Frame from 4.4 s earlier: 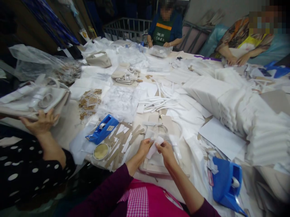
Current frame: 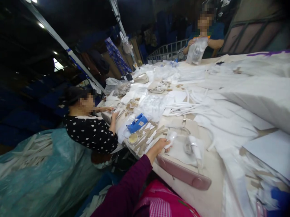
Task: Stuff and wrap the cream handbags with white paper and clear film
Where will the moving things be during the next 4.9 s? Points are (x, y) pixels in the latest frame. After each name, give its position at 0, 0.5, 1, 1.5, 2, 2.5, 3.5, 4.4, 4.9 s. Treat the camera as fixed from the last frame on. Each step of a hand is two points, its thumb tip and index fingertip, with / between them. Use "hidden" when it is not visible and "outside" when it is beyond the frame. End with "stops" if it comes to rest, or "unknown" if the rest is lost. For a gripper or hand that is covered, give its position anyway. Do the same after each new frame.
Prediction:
brown cardboard strip: hidden hidden (228, 167) (177, 142) (173, 142) hidden hidden hidden hidden

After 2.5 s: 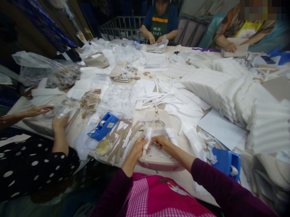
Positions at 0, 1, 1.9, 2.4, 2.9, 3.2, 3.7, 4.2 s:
white paper strap wrap: (148, 137) (146, 142) (146, 144) (145, 142) (150, 138) (153, 137) (154, 139) (152, 137)
left hand: (149, 139)/(147, 141) (149, 139)/(149, 140) (149, 138)/(149, 139) (148, 140)/(150, 140) (151, 140)/(150, 141) (154, 140)/(152, 139) stops

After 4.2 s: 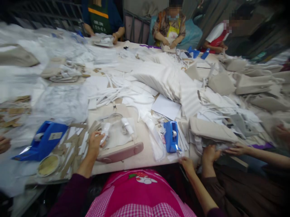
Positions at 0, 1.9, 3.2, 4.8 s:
cream handbag: (118, 136) (118, 136) (118, 137) (120, 141)
left hand: (107, 134)/(101, 134) (104, 136)/(104, 136) (95, 139)/(100, 133) unknown

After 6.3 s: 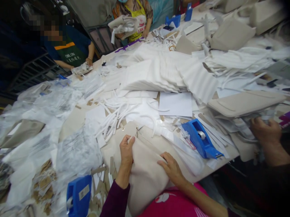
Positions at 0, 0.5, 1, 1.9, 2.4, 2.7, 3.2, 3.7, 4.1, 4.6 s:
cream handbag: (146, 169) (141, 170) (142, 167) (143, 164) (147, 173) (146, 172) (146, 169) stops
left hand: (134, 139)/(131, 143) (139, 143)/(142, 137) (136, 138)/(138, 135) (124, 160)/(122, 159) (129, 164)/(125, 162) (128, 165)/(122, 162) (143, 163)/(139, 153) (146, 162)/(142, 151) stops
right hand: (160, 161)/(160, 161) (162, 158)/(161, 159) (149, 148)/(151, 146) (142, 140)/(143, 140) (148, 148)/(147, 144) (142, 157)/(138, 151) (142, 156)/(139, 150) (157, 131)/(155, 131) (168, 113)/(164, 112) (146, 117)/(145, 114)

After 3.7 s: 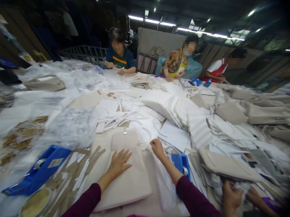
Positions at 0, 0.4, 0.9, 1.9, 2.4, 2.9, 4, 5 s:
translucent white paper sheet: (174, 135) (174, 135) (174, 135) (174, 135) (173, 135) (175, 137) (122, 161) (127, 168)
right hand: (153, 145)/(151, 144) (167, 137)/(164, 134) (149, 130)/(149, 127) (178, 137)/(175, 137) (178, 135)/(176, 136) (181, 135)/(182, 135) (128, 162)/(125, 162) (121, 167)/(118, 157)

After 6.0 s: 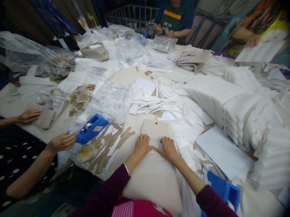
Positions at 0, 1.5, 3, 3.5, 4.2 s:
translucent white paper sheet: (153, 164) (152, 162) (154, 158) stops
white foam strip: hidden hidden (149, 106) (148, 134) (152, 141)
right hand: (156, 147)/(161, 143) (159, 148)/(156, 143) (157, 105)/(155, 106) (159, 135)/(156, 136) (156, 143)/(156, 143)

